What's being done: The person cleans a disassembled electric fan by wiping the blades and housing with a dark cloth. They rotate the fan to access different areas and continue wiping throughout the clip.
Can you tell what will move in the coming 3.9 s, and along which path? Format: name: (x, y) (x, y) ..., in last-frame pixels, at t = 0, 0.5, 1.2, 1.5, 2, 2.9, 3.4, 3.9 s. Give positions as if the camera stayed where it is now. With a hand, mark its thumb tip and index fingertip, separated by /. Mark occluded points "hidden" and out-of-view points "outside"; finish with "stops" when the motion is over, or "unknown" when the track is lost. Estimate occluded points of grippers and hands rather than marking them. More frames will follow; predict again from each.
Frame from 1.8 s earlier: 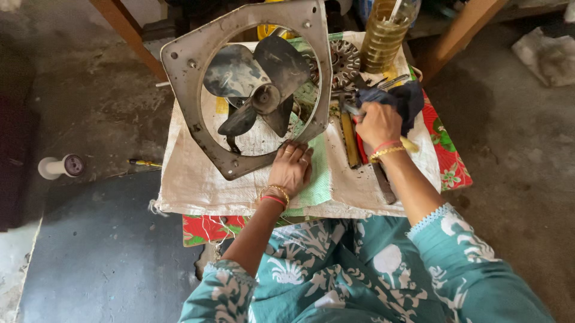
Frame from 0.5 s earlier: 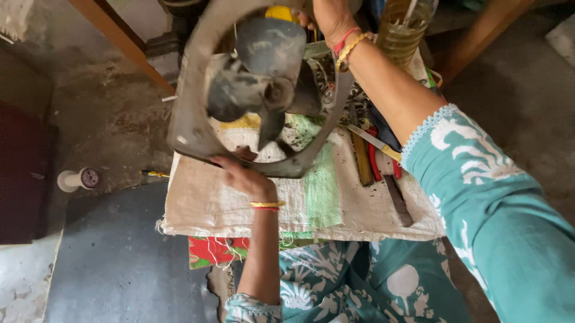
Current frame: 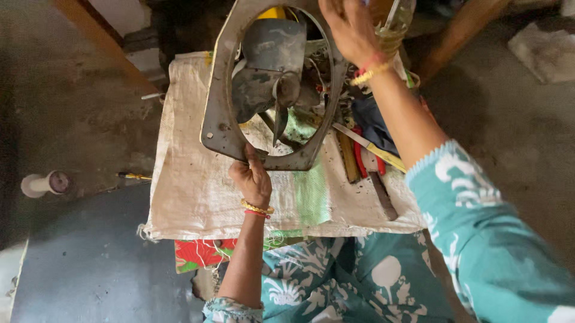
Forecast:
metal exhaust fan with frame: (277, 83) (283, 89) (277, 86) (277, 86) (286, 79) (295, 83) stops
yellow-handled knife: (372, 148) (376, 152) (369, 120) (373, 106) (382, 119) (357, 131) (347, 134) (340, 139)
left hand: (249, 146)/(260, 161) (256, 150)/(267, 157) (255, 160)/(267, 159) (256, 158)/(266, 153) (286, 158)/(285, 159) (298, 162)/(286, 166) stops
right hand: (332, 18)/(339, 3) (384, 163)/(380, 150) (369, 122)/(363, 119) (370, 116)/(367, 113) (385, 127)/(382, 116) (368, 140)/(362, 138) (361, 136)/(358, 136) (353, 140)/(353, 141)

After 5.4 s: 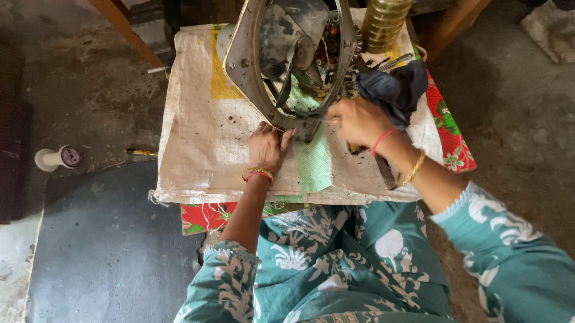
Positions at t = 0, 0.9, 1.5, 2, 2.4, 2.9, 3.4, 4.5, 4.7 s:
yellow-handled knife: (332, 120) (327, 117) (324, 123) (331, 124) (325, 129) (344, 135) (368, 128) (351, 142) (341, 138)
left hand: (293, 130)/(282, 134) (293, 130)/(282, 136) (294, 133)/(284, 136) (293, 130)/(283, 135) (293, 130)/(283, 132) (291, 129)/(283, 131) (291, 128)/(283, 132) (281, 124)/(277, 127) (270, 121)/(272, 123)
right hand: (339, 121)/(331, 118) (329, 126)/(324, 121) (328, 127)/(324, 121) (333, 134)/(326, 126) (328, 134)/(321, 125) (351, 135)/(341, 125) (368, 136)/(361, 122) (361, 143)/(356, 139) (350, 143)/(342, 136)

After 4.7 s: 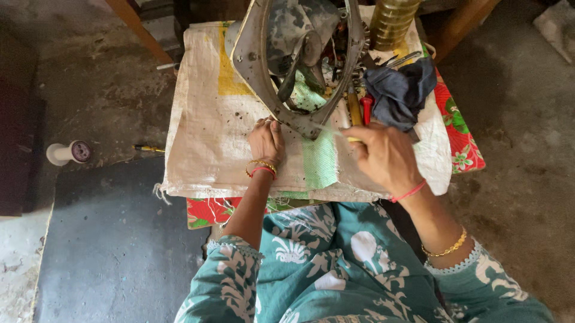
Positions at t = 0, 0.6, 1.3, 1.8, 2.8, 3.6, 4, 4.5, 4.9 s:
yellow-handled knife: (347, 137) (350, 126) (337, 121) (337, 116) (337, 115) (347, 143) (340, 165) (342, 166) (340, 171)
right hand: (355, 142)/(348, 135) (366, 135)/(351, 130) (360, 130)/(342, 126) (359, 119)/(346, 118) (361, 125)/(342, 117) (355, 149)/(346, 139) (343, 169)/(339, 160) (343, 172)/(343, 165) (342, 176)/(344, 171)

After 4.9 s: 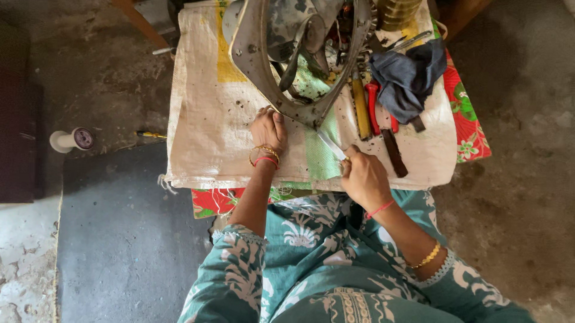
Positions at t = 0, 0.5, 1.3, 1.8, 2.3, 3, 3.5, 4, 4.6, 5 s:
metal exhaust fan with frame: (302, 34) (301, 32) (302, 31) (301, 30) (300, 29) (299, 25) stops
yellow-handled knife: (343, 158) (331, 157) (334, 148) (329, 148) (330, 149) (416, 114) (433, 128) (398, 113) (423, 108) (444, 102)
dark blue cloth: (407, 80) (407, 80) (407, 80) (407, 80) (407, 80) (408, 71) (409, 84) (386, 82) (384, 86) (390, 83)
right hand: (345, 162)/(347, 157) (335, 159)/(336, 153) (341, 154)/(340, 149) (339, 154)/(339, 147) (342, 152)/(342, 148) (404, 124)/(409, 122) (419, 139)/(418, 131) (384, 122)/(390, 118) (401, 123)/(404, 116) (416, 119)/(416, 113)

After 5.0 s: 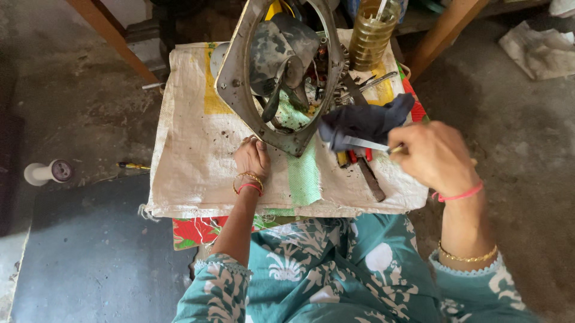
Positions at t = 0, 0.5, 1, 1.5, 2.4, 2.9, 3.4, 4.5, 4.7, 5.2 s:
metal exhaust fan with frame: (281, 67) (281, 69) (282, 70) (282, 72) (282, 71) (281, 66) (282, 73) (277, 78) stops
yellow-handled knife: (390, 149) (402, 107) (381, 112) stops
dark blue cloth: (364, 121) (352, 109) (345, 94) (349, 122) (316, 147) (308, 144) (321, 146) (321, 140) (339, 138) (303, 145)
left hand: (262, 139)/(262, 147) (263, 141)/(262, 147) (262, 141)/(261, 146) (263, 141)/(262, 147) (263, 141)/(263, 148) (261, 143)/(260, 140) (262, 141)/(261, 146) (239, 141)/(248, 143) (203, 125)/(207, 113) (224, 43)/(217, 47)
right hand: (390, 153)/(389, 147) (384, 107)/(378, 93) (344, 94)/(346, 86) (339, 103)/(335, 94) (310, 161)/(302, 155) (280, 154)/(267, 140) (329, 136)/(327, 134) (299, 152)/(304, 150) (328, 121)/(328, 113) (298, 141)/(304, 132)

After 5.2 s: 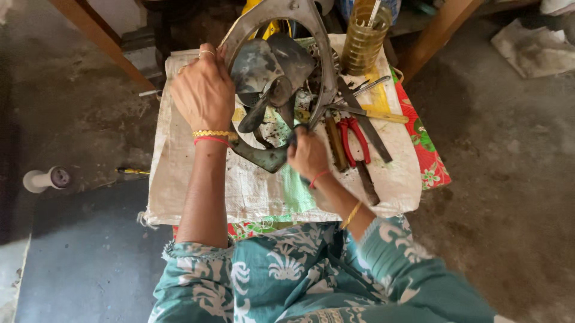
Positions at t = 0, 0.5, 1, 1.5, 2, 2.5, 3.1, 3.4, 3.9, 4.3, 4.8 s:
dark blue cloth: (299, 148) (326, 146) (293, 156) (245, 132) (262, 151) (298, 140) (285, 110) (290, 117) (283, 132) (308, 112) (299, 109)
left hand: (217, 54)/(211, 58) (218, 60)/(208, 52) (216, 60)/(209, 52) (213, 51)/(213, 47) (213, 53)/(213, 52) (222, 58)/(204, 28) (244, 71)/(249, 56) (244, 66)/(242, 62) stops
right hand: (293, 144)/(299, 135) (323, 121)/(319, 114) (286, 139)/(273, 133) (244, 135)/(242, 108) (275, 154)/(262, 141) (317, 133)/(307, 117) (286, 117)/(283, 90) (294, 125)/(293, 105) (283, 117)/(280, 97) (307, 104)/(293, 96) (296, 122)/(290, 99)

